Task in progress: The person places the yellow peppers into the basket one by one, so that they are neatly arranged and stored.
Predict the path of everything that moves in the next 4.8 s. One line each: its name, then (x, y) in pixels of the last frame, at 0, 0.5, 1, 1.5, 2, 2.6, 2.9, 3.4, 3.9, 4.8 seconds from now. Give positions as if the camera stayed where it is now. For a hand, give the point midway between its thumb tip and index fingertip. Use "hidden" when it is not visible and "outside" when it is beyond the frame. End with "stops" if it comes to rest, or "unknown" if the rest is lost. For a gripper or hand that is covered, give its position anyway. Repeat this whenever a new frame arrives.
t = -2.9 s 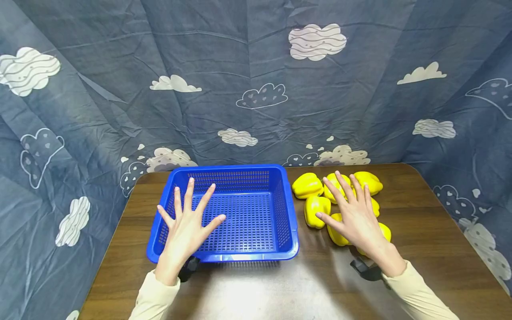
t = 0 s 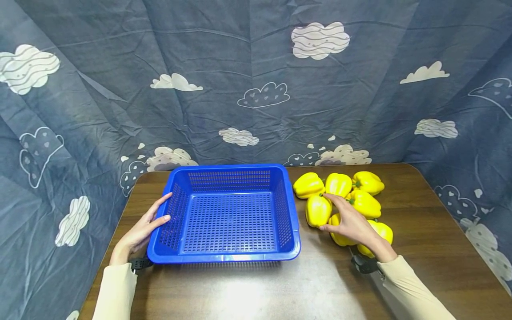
yellow bell pepper: (318, 211) (318, 211) (317, 207) (310, 195) (282, 191) (249, 193) (233, 194) (219, 196) (205, 200) (196, 200)
right hand: (328, 210) (329, 210) (329, 207) (322, 196) (295, 190) (261, 190) (245, 192) (230, 194) (215, 198) (205, 198)

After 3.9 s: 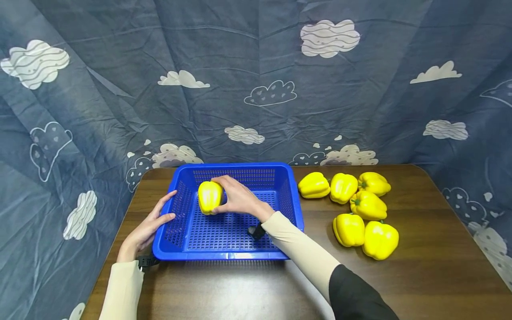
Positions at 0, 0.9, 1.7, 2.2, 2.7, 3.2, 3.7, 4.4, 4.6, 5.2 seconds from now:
yellow bell pepper: (210, 197) (201, 197) (198, 199) stops
right hand: (220, 196) (210, 195) (207, 197) (211, 194) (220, 188) (233, 180) (250, 178) (275, 172) (283, 171) (304, 175)

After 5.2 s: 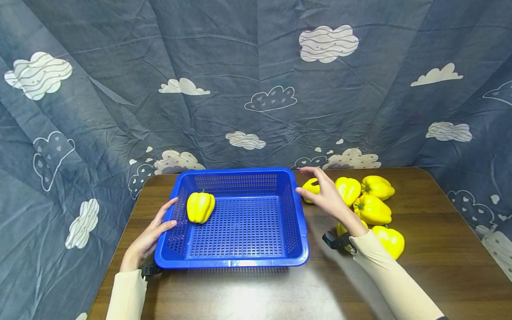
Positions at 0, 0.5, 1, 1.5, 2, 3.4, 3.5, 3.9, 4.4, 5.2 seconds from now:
yellow bell pepper: (313, 188) (313, 188) (315, 190) (316, 192) (315, 191) (312, 193) (312, 193) (314, 188) (313, 182) (295, 180)
right hand: (306, 179) (317, 184) (322, 187) (323, 190) (323, 191) (320, 193) (320, 192) (323, 188) (323, 182) (306, 180)

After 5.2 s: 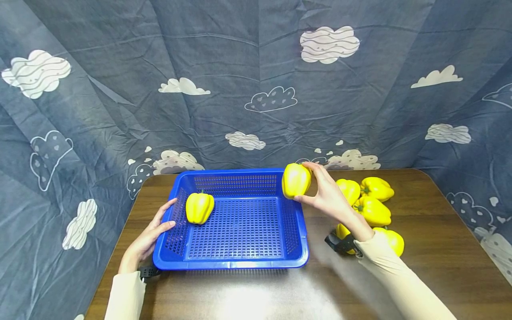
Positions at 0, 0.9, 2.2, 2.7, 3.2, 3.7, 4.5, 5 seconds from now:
yellow bell pepper: (296, 180) (254, 185) (223, 197) (223, 198) (223, 201) (223, 204) stops
right hand: (306, 181) (265, 185) (232, 197) (232, 197) (232, 199) (232, 203) (235, 201) (241, 192)

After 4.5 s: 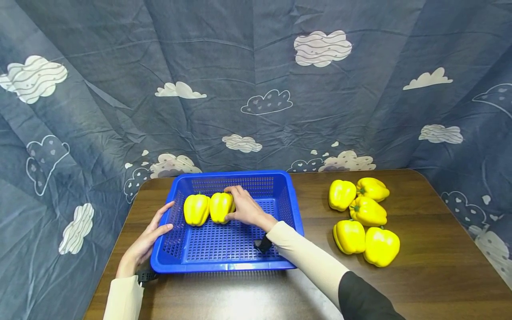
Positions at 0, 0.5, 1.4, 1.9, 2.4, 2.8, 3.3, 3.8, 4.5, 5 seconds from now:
right hand: (233, 203) (238, 194) (264, 186) (283, 187) (301, 194) (319, 203) (336, 206) (349, 214) (356, 230) (353, 235)

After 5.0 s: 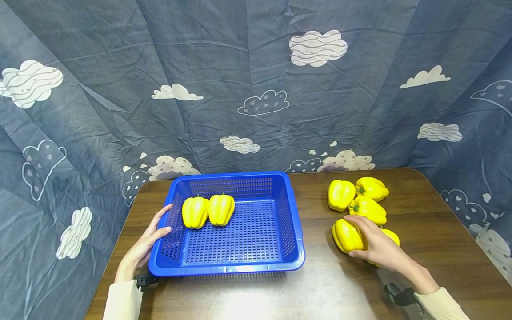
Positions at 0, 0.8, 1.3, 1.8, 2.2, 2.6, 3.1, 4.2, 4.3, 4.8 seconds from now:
yellow bell pepper: (348, 236) (344, 231) (345, 231) (338, 223) (323, 207) (303, 201) (283, 196) (245, 194) (244, 195) (241, 198)
right hand: (352, 235) (347, 229) (345, 229) (341, 219) (330, 205) (312, 198) (292, 194) (256, 192) (254, 193) (251, 195)

